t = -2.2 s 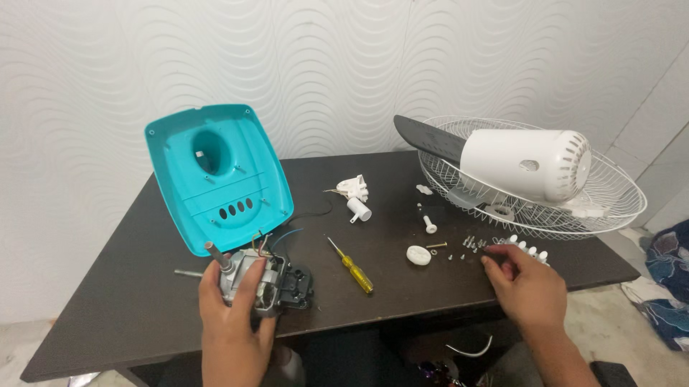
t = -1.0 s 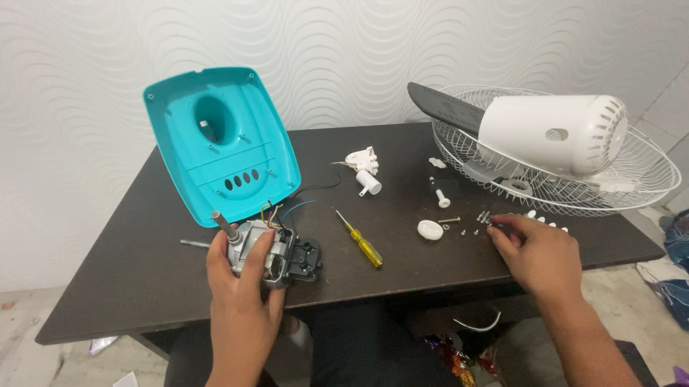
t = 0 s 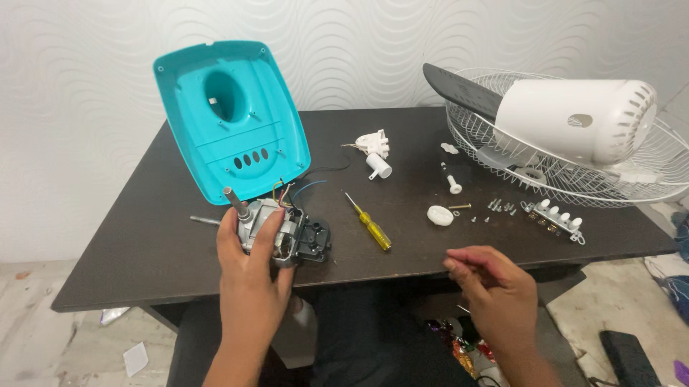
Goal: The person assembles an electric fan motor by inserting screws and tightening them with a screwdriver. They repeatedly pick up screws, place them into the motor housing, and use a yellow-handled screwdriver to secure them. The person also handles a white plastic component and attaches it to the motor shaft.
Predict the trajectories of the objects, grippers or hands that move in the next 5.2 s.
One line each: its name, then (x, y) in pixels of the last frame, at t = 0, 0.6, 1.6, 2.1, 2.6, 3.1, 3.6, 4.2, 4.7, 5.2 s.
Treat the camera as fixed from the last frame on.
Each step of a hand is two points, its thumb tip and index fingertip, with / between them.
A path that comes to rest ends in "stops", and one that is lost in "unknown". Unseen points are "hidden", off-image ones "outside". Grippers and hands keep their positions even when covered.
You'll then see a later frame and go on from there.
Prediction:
yellow-handled screwdriver: (369, 224) (369, 224) (369, 224) (369, 224) (369, 224) (369, 224) (369, 224) (363, 226) (385, 277) (366, 282)
small silver screw: (446, 255) (322, 268) (302, 263) (304, 262) (304, 262) (304, 262) (298, 261) stops
left hand: (290, 265)/(277, 212) (288, 267)/(271, 214) (292, 269)/(258, 217) stops
right hand: (450, 265)/(450, 255) (327, 282)/(327, 267) (315, 265)/(310, 267) (315, 269)/(311, 268) (312, 264)/(306, 270) (319, 273)/(317, 266) (309, 286)/(308, 263) (358, 241)/(377, 227) (386, 290)/(394, 276) (373, 286)/(372, 281)

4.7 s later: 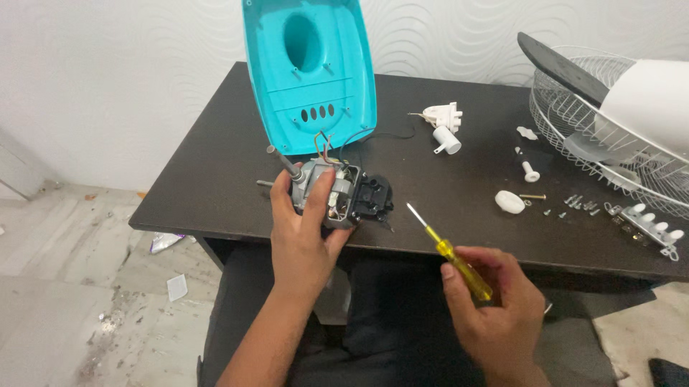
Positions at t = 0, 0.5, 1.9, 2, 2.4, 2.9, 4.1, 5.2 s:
yellow-handled screwdriver: (448, 253) (425, 255) (418, 234) (417, 233) (416, 236) (409, 246) (417, 235) (418, 235)
right hand: (448, 265)/(458, 253) (432, 259)/(431, 255) (431, 236)/(435, 237) (426, 231)/(431, 237) (419, 243)/(424, 235) (418, 243)/(415, 256) (428, 236)/(429, 245) (428, 232)/(434, 243)

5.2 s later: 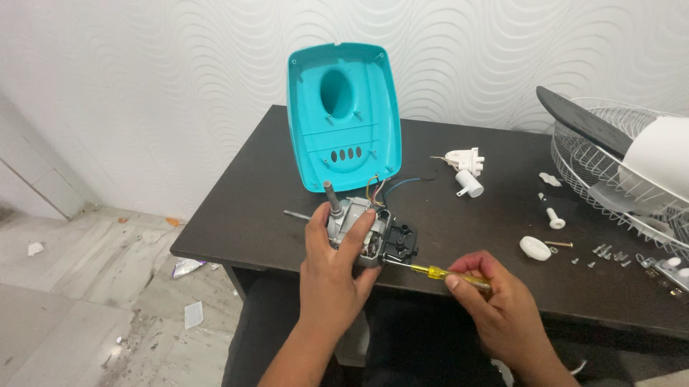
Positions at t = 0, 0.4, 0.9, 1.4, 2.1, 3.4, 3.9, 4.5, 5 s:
yellow-handled screwdriver: (439, 274) (438, 276) (449, 280) (438, 253) (436, 247) stops
small silver screw: (384, 260) (384, 262) (387, 261) (387, 261) (388, 260) (389, 260) (389, 259) (390, 259) (402, 265)
right hand: (449, 272)/(454, 283) (441, 280)/(447, 274) (465, 273)/(462, 293) (435, 262)/(451, 243) (390, 269)/(395, 254) (393, 267)/(398, 253) (391, 269)/(397, 254) (396, 269)/(403, 255) (395, 268)/(403, 254)

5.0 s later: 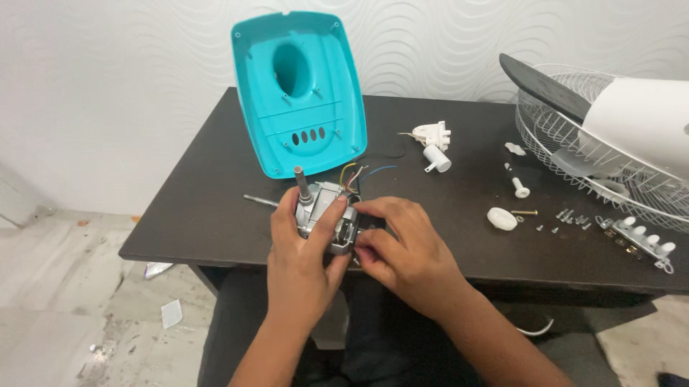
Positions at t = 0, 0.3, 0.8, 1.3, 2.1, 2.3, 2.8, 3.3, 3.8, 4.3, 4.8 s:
short silver screw: (556, 230) (556, 230) (556, 230) (556, 230) (562, 226) (480, 254) (355, 233) (352, 230) (351, 231) (351, 233) (347, 235)
left hand: (347, 252)/(341, 198) (347, 250)/(339, 199) (344, 251)/(328, 193) stops
right hand: (361, 255)/(367, 240) (378, 269)/(388, 260) (415, 260)/(422, 251) (566, 237)/(578, 227) (564, 230)/(572, 231) (490, 260)/(495, 255) (359, 240)/(364, 229) (355, 235)/(361, 228) (344, 252)/(346, 233) (358, 252)/(360, 228) (379, 244)/(381, 227)

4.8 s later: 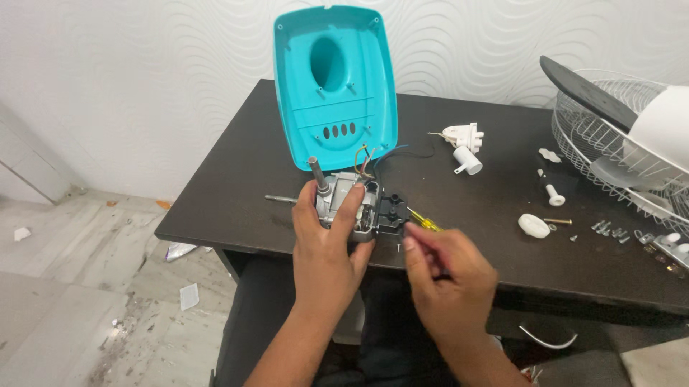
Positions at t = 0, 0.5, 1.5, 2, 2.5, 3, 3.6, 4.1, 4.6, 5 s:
yellow-handled screwdriver: (430, 225) (466, 232) (437, 252) (437, 251) (434, 250) (433, 249) (431, 250) (430, 260) stops
left hand: (369, 244)/(359, 187) (366, 244)/(357, 187) (368, 243)/(359, 189) (368, 243)/(359, 189) (367, 246)/(360, 189) (368, 246)/(361, 190) (370, 246)/(361, 190) (378, 252)/(367, 196) (381, 252)/(367, 195) (373, 246)/(366, 193)
right hand: (410, 242)/(413, 225) (467, 237)/(472, 226) (439, 262)/(444, 243) (438, 261)/(442, 243) (436, 260)/(438, 244) (436, 256)/(436, 245) (440, 265)/(443, 255) (445, 257)/(428, 259) (442, 264)/(442, 259) (441, 269)/(453, 254)

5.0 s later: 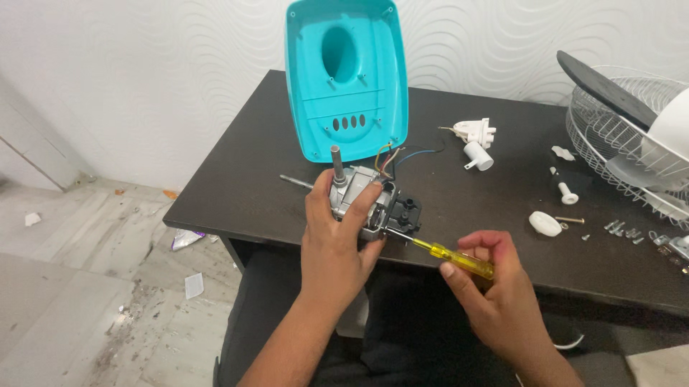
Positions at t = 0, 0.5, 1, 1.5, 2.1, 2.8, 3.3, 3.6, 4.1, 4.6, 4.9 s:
right hand: (451, 265)/(464, 250) (456, 250)/(449, 262) (449, 258)/(457, 260) (460, 261)/(467, 248) (461, 258)/(467, 253) (464, 245)/(460, 266) (463, 247)/(464, 265) (462, 261)/(465, 255) (464, 254)/(457, 259) (457, 258)/(452, 255) (454, 258)/(452, 259)

